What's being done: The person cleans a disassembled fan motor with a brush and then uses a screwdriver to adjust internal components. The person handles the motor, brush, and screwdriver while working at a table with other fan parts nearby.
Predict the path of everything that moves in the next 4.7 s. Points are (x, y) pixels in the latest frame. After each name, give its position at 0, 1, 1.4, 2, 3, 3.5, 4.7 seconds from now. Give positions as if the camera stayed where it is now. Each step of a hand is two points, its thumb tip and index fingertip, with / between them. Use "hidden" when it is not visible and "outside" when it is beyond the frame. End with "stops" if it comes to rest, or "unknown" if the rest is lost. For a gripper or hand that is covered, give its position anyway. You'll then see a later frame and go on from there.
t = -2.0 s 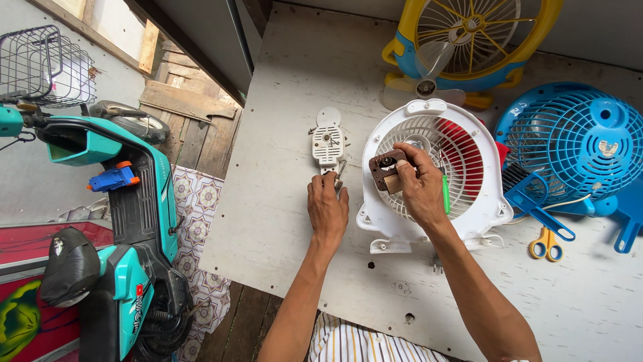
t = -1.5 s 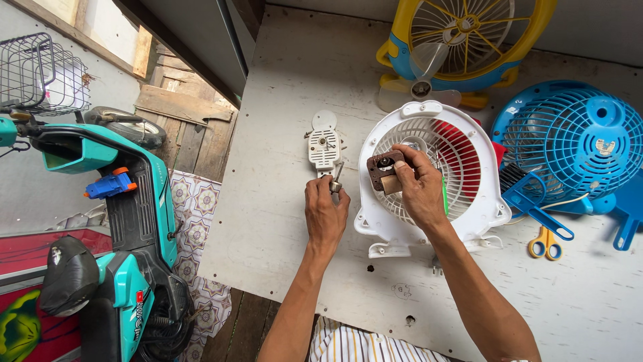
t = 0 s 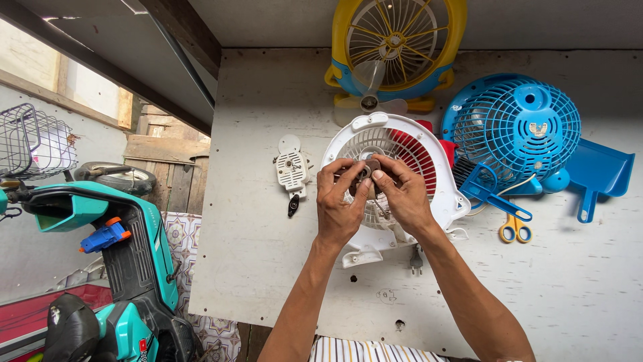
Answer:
brown fan motor stator: (364, 181) (366, 176) (367, 172) (366, 173) (354, 176) (358, 179) (327, 186)
metal rotor with shaft: (371, 166) (365, 168) (366, 167) (365, 167) (352, 171) (356, 172) (325, 179)
left hand: (369, 183)/(362, 164) (361, 172)/(359, 157) (356, 171)/(358, 155) (356, 172)/(361, 158) (343, 177)/(348, 161) (344, 176)/(348, 160) (291, 214)/(278, 201)
right hand: (375, 174)/(371, 159) (375, 181)/(380, 156) (369, 182)/(375, 173) (368, 181)/(374, 175) (354, 187)/(356, 174) (365, 173)/(363, 159) (333, 176)/(329, 166)

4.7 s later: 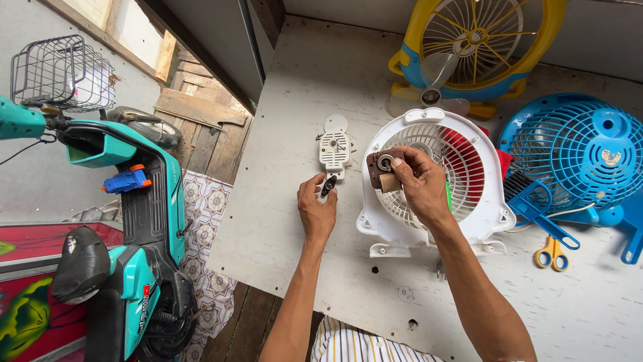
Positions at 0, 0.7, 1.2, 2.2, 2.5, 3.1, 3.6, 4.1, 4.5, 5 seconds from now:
brown fan motor stator: (385, 171) (381, 173) (388, 172) (429, 174) stops
black motor bearing bracket: (329, 185) (325, 187) (346, 172) (443, 159) (446, 161) (439, 162) (433, 161) stops
left hand: (334, 192)/(324, 176) (332, 193)/(322, 181) (353, 178)/(344, 166) (431, 172)/(433, 154) (433, 173)/(440, 159) (431, 170)/(438, 157) (426, 169)/(430, 148) (420, 165)/(432, 150) (423, 169)/(428, 153) (420, 168)/(423, 151)
right hand: (395, 161)/(390, 151) (389, 165)/(387, 155) (396, 164)/(394, 154) (437, 164)/(434, 155) (439, 165)/(435, 155) (440, 164)/(435, 154) (438, 164)/(434, 154) (450, 165)/(434, 151) (450, 160)/(430, 155) (452, 159)/(431, 155)

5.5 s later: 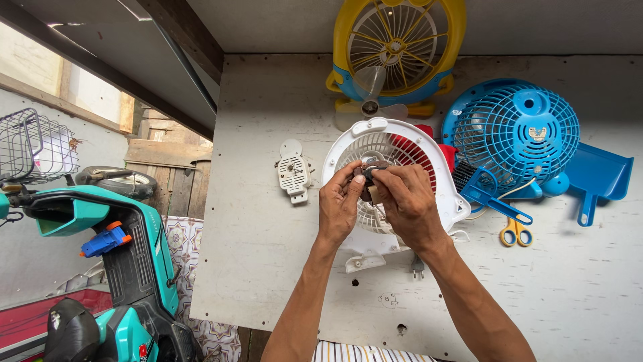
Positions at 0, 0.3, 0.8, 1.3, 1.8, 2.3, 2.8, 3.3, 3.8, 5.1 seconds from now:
brown fan motor stator: (370, 182) (371, 181) (372, 182) (373, 181) (373, 177) (377, 178) (385, 179) (379, 180) stops
black motor bearing bracket: (370, 174) (372, 173) (373, 173) (374, 173) (375, 172) (379, 174) (387, 175) (380, 176) stops
left hand: (361, 176)/(362, 163) (363, 177)/(363, 163) (363, 176)/(363, 161) (363, 176)/(363, 161) (366, 178)/(361, 161) (370, 178)/(365, 162) (379, 180)/(374, 164) (372, 182)/(367, 164) stops
right hand: (372, 186)/(374, 172) (375, 182)/(382, 180) (375, 180)/(385, 181) (376, 187)/(381, 178) (380, 181)/(391, 191) (384, 181)/(395, 192) (392, 189)/(400, 186) (383, 189)/(391, 183) (380, 187)/(393, 193) (383, 191)/(394, 194)

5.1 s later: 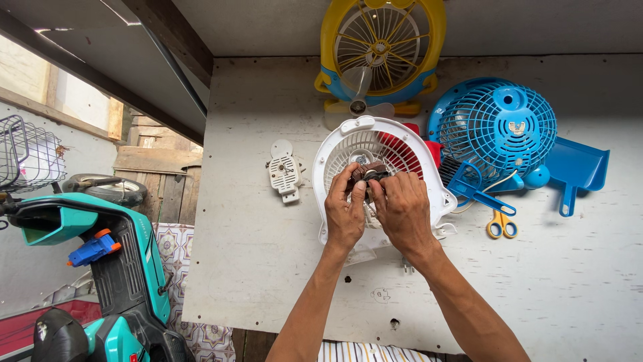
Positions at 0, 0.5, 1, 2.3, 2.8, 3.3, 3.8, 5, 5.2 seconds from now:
brown fan motor stator: (369, 179) (368, 178) (368, 179) (371, 184) (375, 181) (360, 183) (353, 186) (305, 190) (301, 189)
black motor bearing bracket: (371, 175) (370, 175) (369, 175) (369, 176) (374, 169) (357, 175) (350, 179) (299, 182) (296, 181)
left hand: (362, 180)/(357, 164) (361, 180)/(358, 164) (361, 181)/(356, 165) (357, 177)/(359, 165) (368, 192)/(374, 176) (350, 180)/(348, 164) (337, 182)/(343, 170) (285, 191)/(294, 182) (282, 191)/(291, 183)
right hand: (371, 185)/(382, 189) (371, 184)/(384, 193) (368, 182)/(384, 195) (382, 174)/(375, 169) (391, 167)/(379, 166) (369, 173)/(363, 166) (362, 177)/(361, 166) (271, 168)/(268, 160) (275, 169)/(272, 163)

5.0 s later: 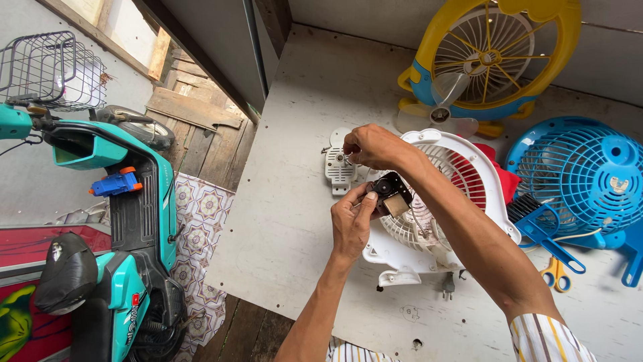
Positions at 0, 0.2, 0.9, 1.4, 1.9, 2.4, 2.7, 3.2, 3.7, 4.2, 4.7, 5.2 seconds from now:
brown fan motor stator: (391, 196) (385, 194) (387, 195) (423, 201) (456, 206) (458, 204) (458, 205) (459, 206) (462, 205) (464, 206) (460, 205) (456, 201)
black motor bearing bracket: (387, 187) (382, 184) (384, 185) (422, 192) (457, 199) (461, 199) (460, 199) (462, 201) (464, 201) (466, 202) (463, 201) (457, 195)
green-handled screwdriver: hidden hidden hidden (475, 243) (496, 223) (497, 227) (496, 226) (495, 225) (494, 223) (496, 223) (498, 223) (476, 210)
small metal screw: hidden hidden hidden (447, 182) (480, 198) hidden hidden hidden hidden hidden hidden hidden
left hand: (372, 193)/(378, 184) (368, 192)/(374, 183) (369, 193)/(375, 184) (406, 197)/(406, 183) (444, 204)/(440, 187) (448, 205)/(440, 185) (448, 205)/(441, 186) (451, 206)/(444, 187) (452, 206)/(447, 185) (455, 207)/(451, 186) (452, 205)/(447, 185) (445, 197)/(439, 180)
right hand: (352, 161)/(348, 152) (352, 162)/(350, 155) (351, 154)/(350, 149) (453, 184)/(458, 177) (479, 207)/(489, 200) (480, 209)/(491, 204) (478, 207)/(485, 211) (475, 205)/(482, 213) (479, 215)/(492, 210) (477, 208)/(485, 215) (487, 216)/(493, 213) (472, 216)/(480, 218)

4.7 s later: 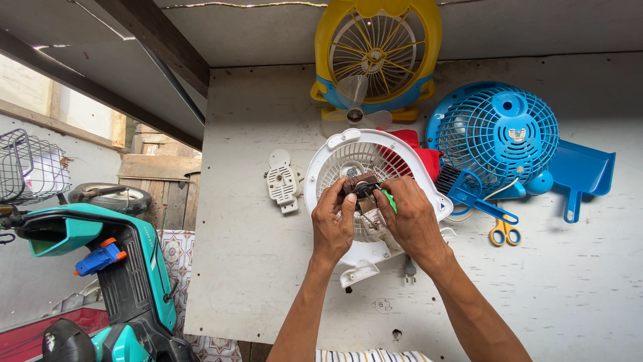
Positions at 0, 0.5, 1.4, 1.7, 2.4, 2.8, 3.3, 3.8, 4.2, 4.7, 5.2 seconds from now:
brown fan motor stator: (362, 192) (360, 190) (353, 183) (353, 182) (353, 182) (357, 182) (358, 185) (360, 188) stops
black motor bearing bracket: (363, 188) (359, 184) (350, 177) (350, 176) (352, 178) (357, 178) (356, 180) (358, 183) stops
green-handled screwdriver: (389, 199) (386, 192) (411, 204) (407, 212) (403, 210) (407, 209) (403, 204) (395, 201) (397, 200) (403, 196) (403, 199)
left hand: (352, 195)/(348, 178) (346, 189)/(343, 175) (340, 184)/(337, 171) (340, 184)/(337, 171) (344, 186)/(338, 170) (347, 186)/(341, 170) (344, 188)/(341, 172) (346, 189)/(343, 175) stops
right hand: (376, 196)/(384, 192) (383, 198)/(393, 197) (409, 206)/(413, 196) (403, 214)/(409, 204) (406, 212)/(408, 217) (397, 219)/(416, 197) (398, 216)/(414, 206) (389, 213)/(400, 202) (390, 210)/(404, 201) (399, 208)/(411, 193) (393, 206)/(413, 204)

